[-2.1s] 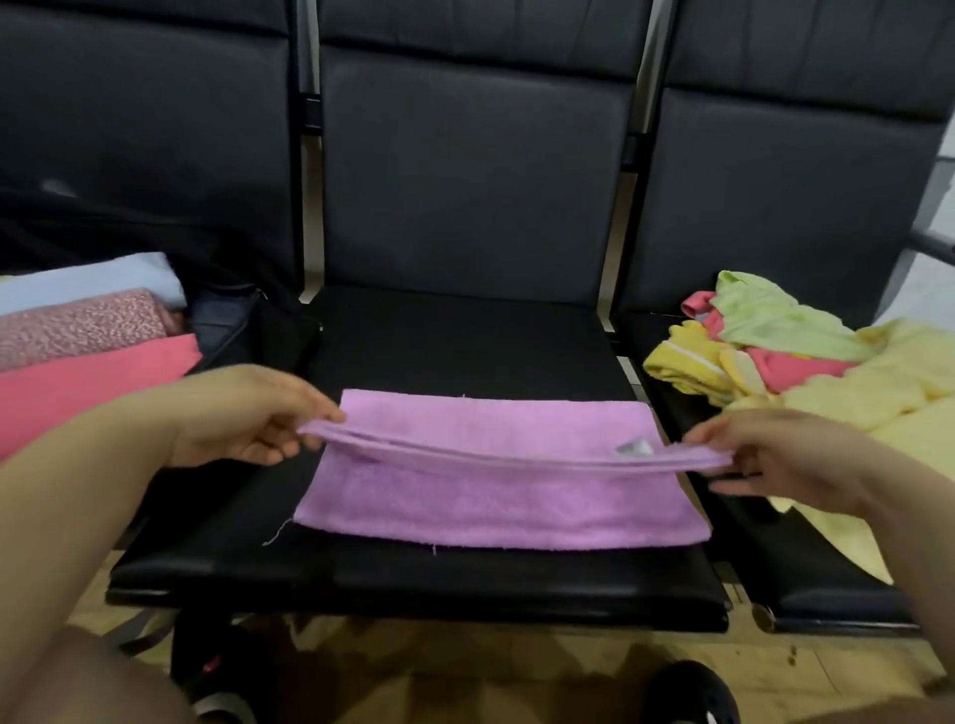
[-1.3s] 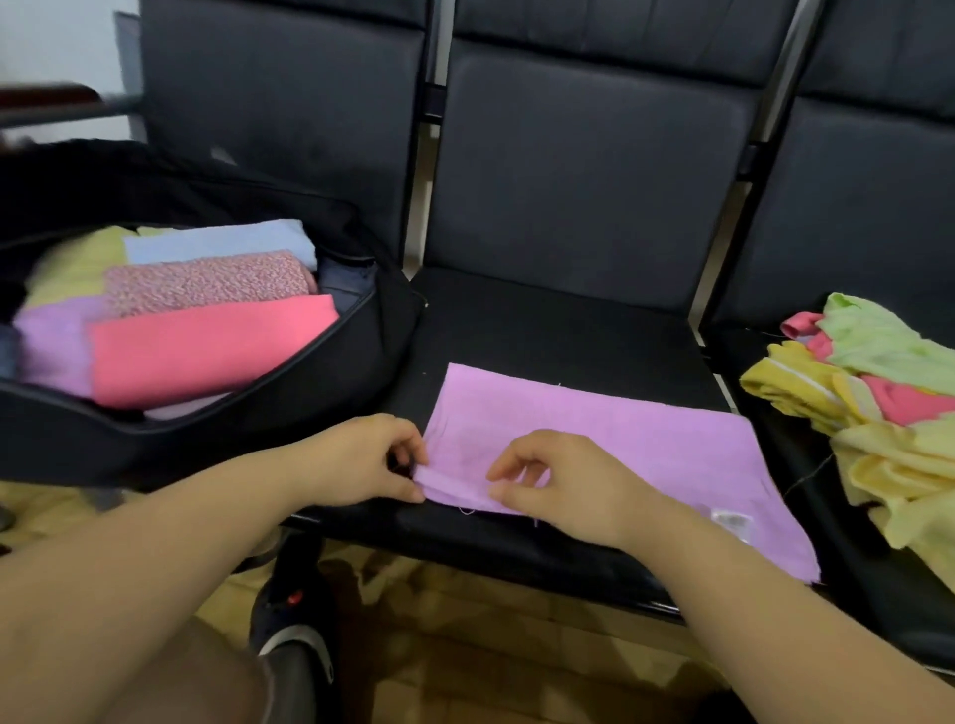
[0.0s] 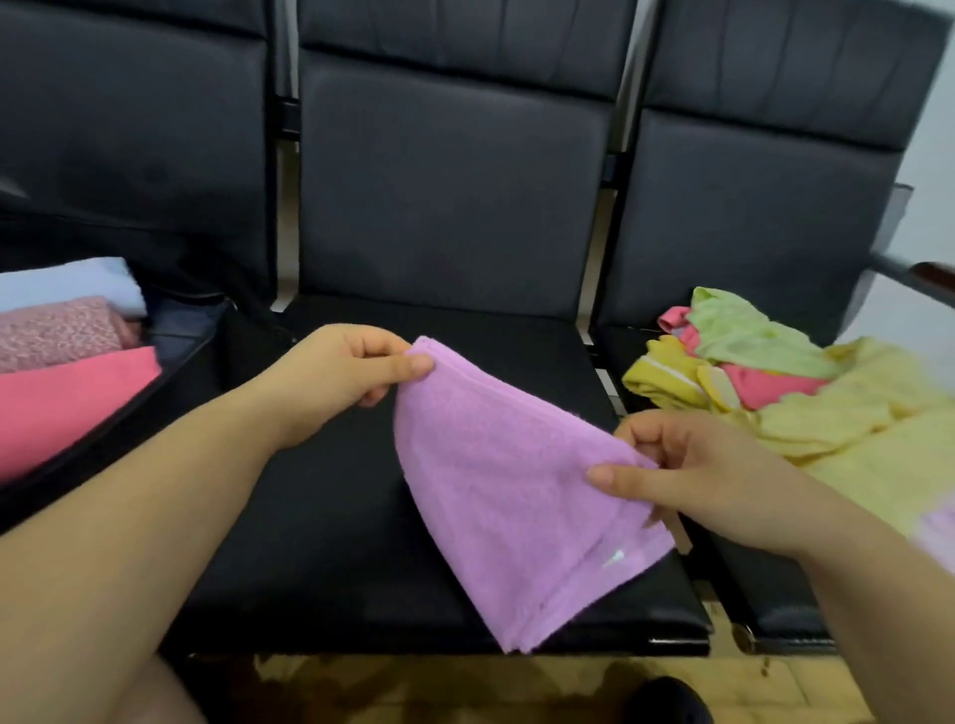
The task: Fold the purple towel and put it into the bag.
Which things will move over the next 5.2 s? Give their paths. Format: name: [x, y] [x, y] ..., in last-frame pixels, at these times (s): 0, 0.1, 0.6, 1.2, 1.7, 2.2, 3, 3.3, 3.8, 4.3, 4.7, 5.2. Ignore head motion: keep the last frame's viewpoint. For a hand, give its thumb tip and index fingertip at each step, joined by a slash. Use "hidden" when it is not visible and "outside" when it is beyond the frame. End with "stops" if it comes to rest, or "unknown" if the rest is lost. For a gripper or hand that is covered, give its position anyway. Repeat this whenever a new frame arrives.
purple towel: [515, 493] [553, 487] [576, 523] [500, 534] [485, 479] [477, 452] [483, 504] [490, 505] [355, 420] [13, 302] outside outside
left hand: [449, 375]/[424, 385] [487, 353]/[480, 369] [480, 452]/[463, 438] [421, 616]/[440, 519] [397, 448]/[390, 485] [419, 411]/[400, 429] [459, 419]/[446, 424] [502, 425]/[476, 433] [389, 336]/[350, 357] [187, 341]/[107, 302] outside outside
right hand: [583, 473]/[624, 485] [617, 480]/[652, 493] [655, 519]/[679, 534] [528, 587]/[527, 508] [541, 547]/[540, 475] [544, 420]/[553, 432] [510, 468]/[535, 478] [461, 523]/[479, 440] [420, 422]/[462, 427] [211, 323]/[288, 331] [6, 259]/[71, 232] [24, 312]/[56, 303]

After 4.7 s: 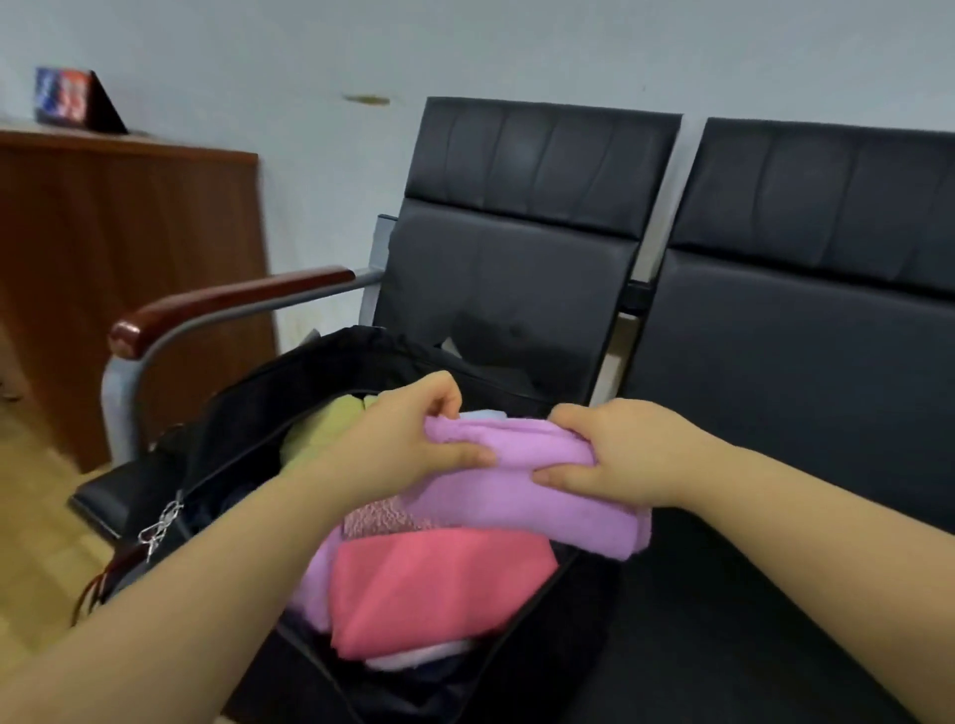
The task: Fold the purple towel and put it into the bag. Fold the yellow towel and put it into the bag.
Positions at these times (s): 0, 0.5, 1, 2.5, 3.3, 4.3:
purple towel: [522, 487] [430, 472] [411, 429] [429, 404] [515, 424] [515, 424]
left hand: [508, 453]/[445, 419] [400, 455]/[370, 430] [347, 410]/[358, 408] [419, 432]/[402, 410] outside outside
right hand: [529, 472]/[556, 444] [482, 480]/[489, 467] [480, 409]/[469, 404] [442, 424]/[459, 403] outside outside

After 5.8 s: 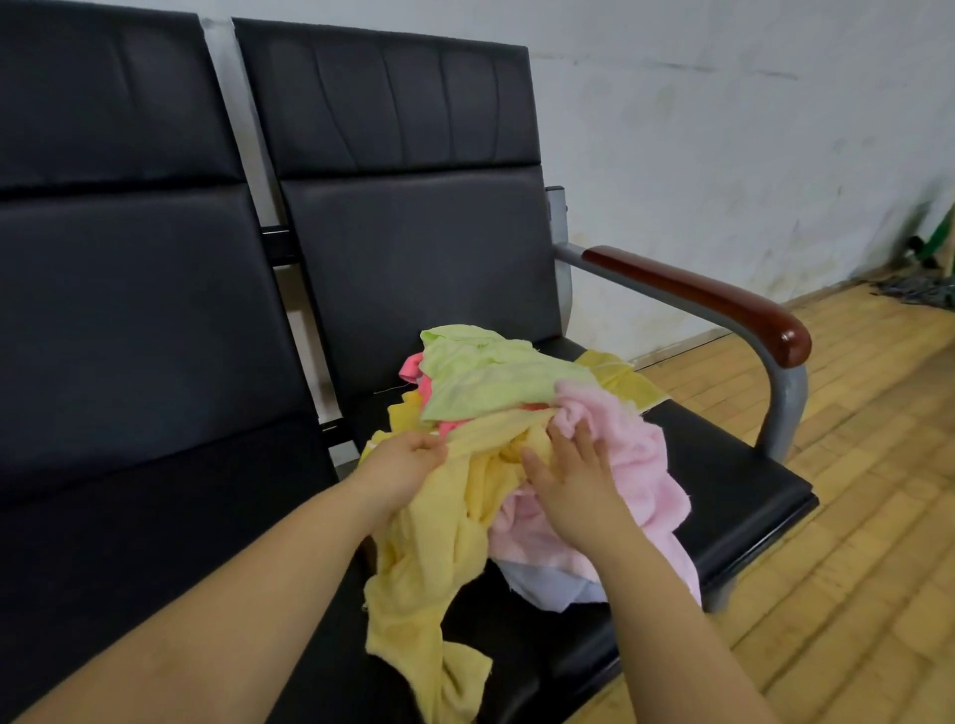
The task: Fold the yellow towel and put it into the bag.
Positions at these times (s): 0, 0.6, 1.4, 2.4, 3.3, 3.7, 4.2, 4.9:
pale yellow towel: [433, 530] [251, 623] outside outside outside hidden outside outside
left hand: [445, 438]/[446, 437] [167, 469]/[186, 472] outside outside outside outside outside outside
right hand: [523, 450]/[549, 416] [498, 435]/[540, 404] [234, 636]/[270, 578] [270, 711]/[270, 715] outside outside [299, 676]/[312, 630] [236, 658]/[296, 562]

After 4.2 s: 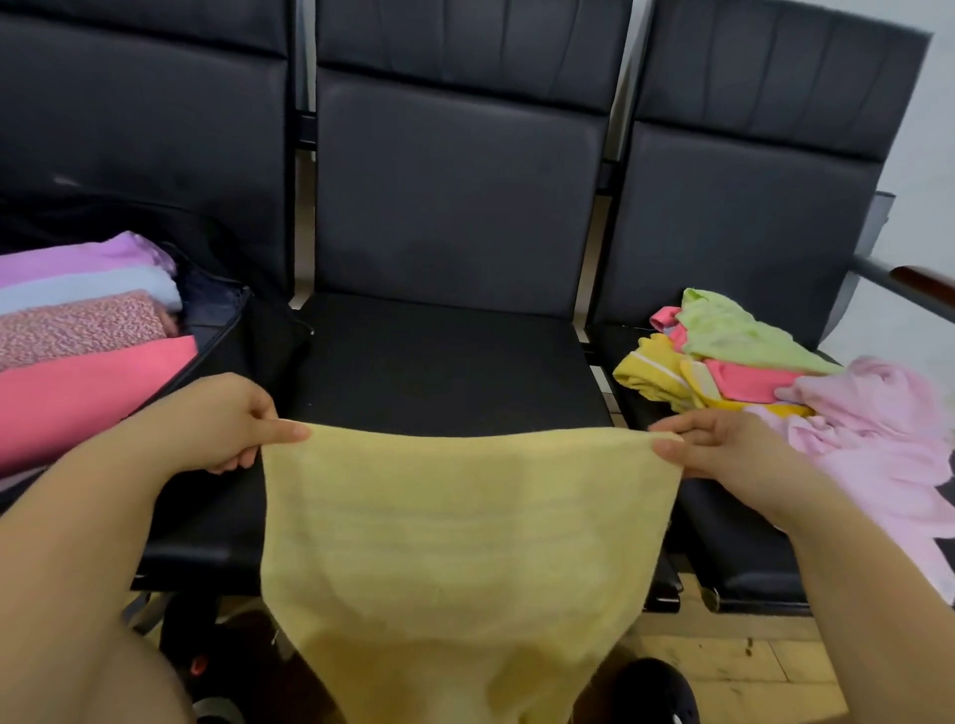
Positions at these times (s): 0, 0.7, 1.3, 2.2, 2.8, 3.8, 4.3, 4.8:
pale yellow towel: [466, 567] [466, 519] [468, 426] [467, 417] [468, 485] [463, 501] [443, 528] [459, 474]
left hand: [307, 430]/[263, 453] [406, 435]/[358, 385] [421, 357]/[380, 328] [429, 354]/[402, 327] [332, 456]/[307, 431] [302, 458]/[316, 428] [244, 358]/[271, 379] [239, 243]/[278, 263]
right hand: [641, 443]/[642, 427] [542, 437]/[585, 401] [540, 351]/[548, 348] [511, 361]/[528, 330] [594, 465]/[611, 420] [622, 487]/[610, 465] [662, 419]/[624, 424] [713, 309]/[670, 326]

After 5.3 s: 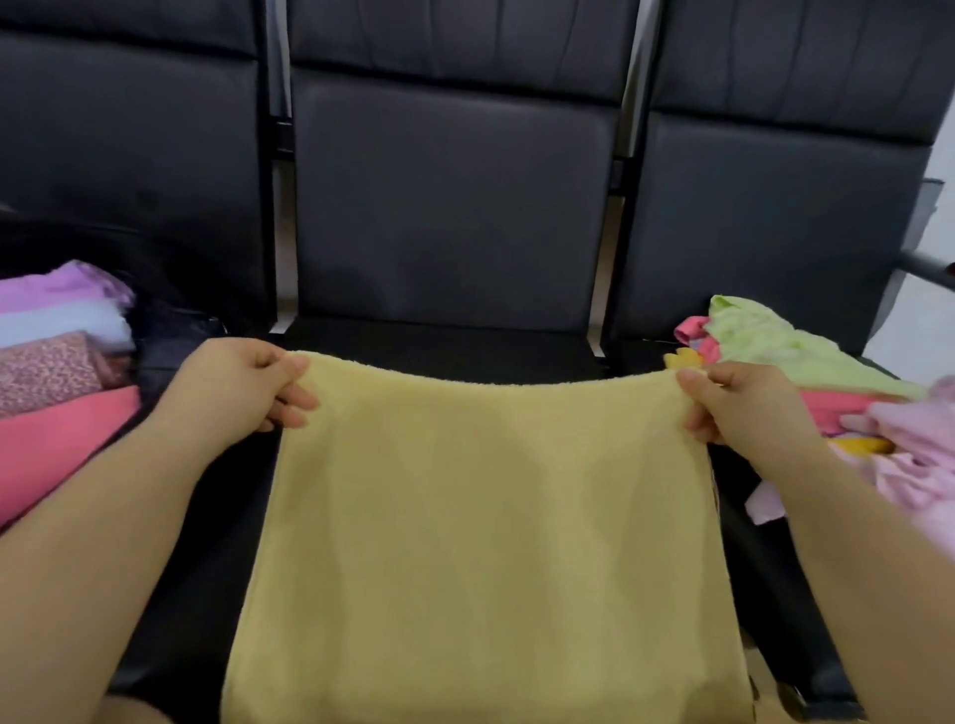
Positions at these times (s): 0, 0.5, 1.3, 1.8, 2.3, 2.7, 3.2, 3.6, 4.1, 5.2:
pale yellow towel: [492, 552] [486, 543] [476, 481] [481, 490] [483, 492] [506, 480] [512, 544] [484, 526] [491, 474] [503, 515]
left hand: [301, 355]/[310, 373] [420, 506]/[378, 439] [328, 499]/[293, 446] [282, 566]/[234, 582] [276, 548]/[274, 524] [211, 369]/[244, 333] [188, 235]/[183, 203] [296, 352]/[266, 320] [300, 356]/[316, 329] [310, 601]/[309, 570]
right hand: [682, 372]/[680, 404] [553, 487]/[587, 432] [608, 502]/[631, 451] [666, 590]/[696, 600] [663, 590]/[677, 579] [898, 460]/[782, 401] [912, 261]/[828, 262] [675, 353]/[668, 343] [675, 357]/[667, 350] [360, 581]/[360, 578]

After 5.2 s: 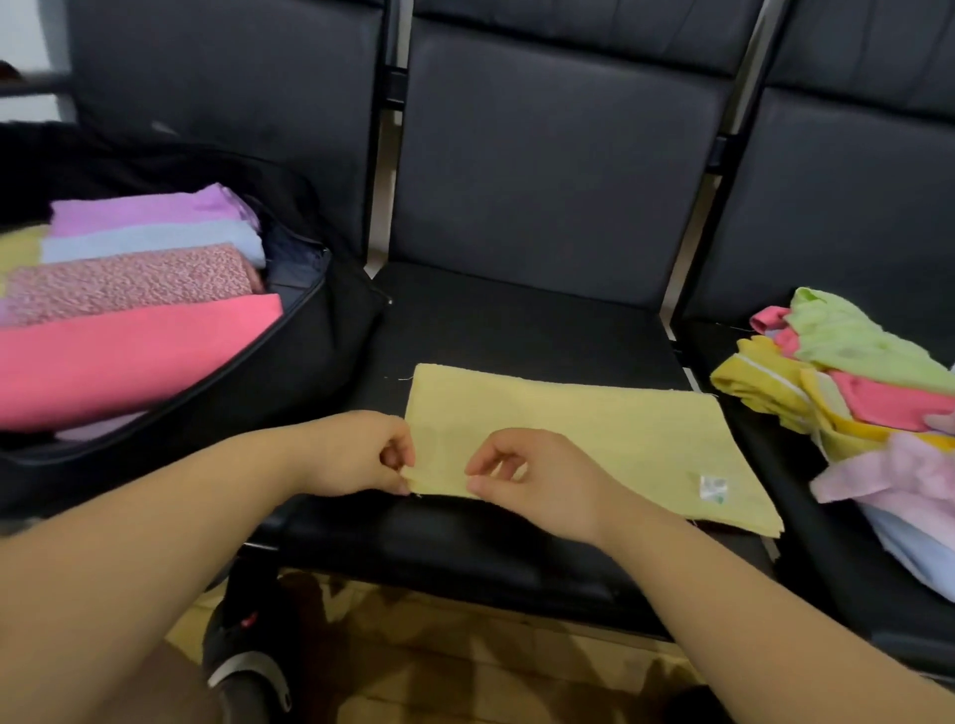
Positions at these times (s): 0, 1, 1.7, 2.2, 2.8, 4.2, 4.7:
pale yellow towel: [589, 445] [495, 467] [607, 450] [595, 468] [606, 469] [574, 452] [575, 441]
left hand: [410, 493]/[412, 467] [379, 489]/[391, 458] [599, 351]/[594, 360] [545, 456]/[526, 421] [569, 514]/[551, 498] [538, 393]/[483, 410] [545, 368]/[536, 358]
right hand: [463, 477]/[463, 475] [500, 425]/[499, 435] [698, 419]/[707, 438] [671, 448]/[696, 406] [637, 535]/[629, 475] [634, 436]/[643, 428] [568, 403]/[597, 347]

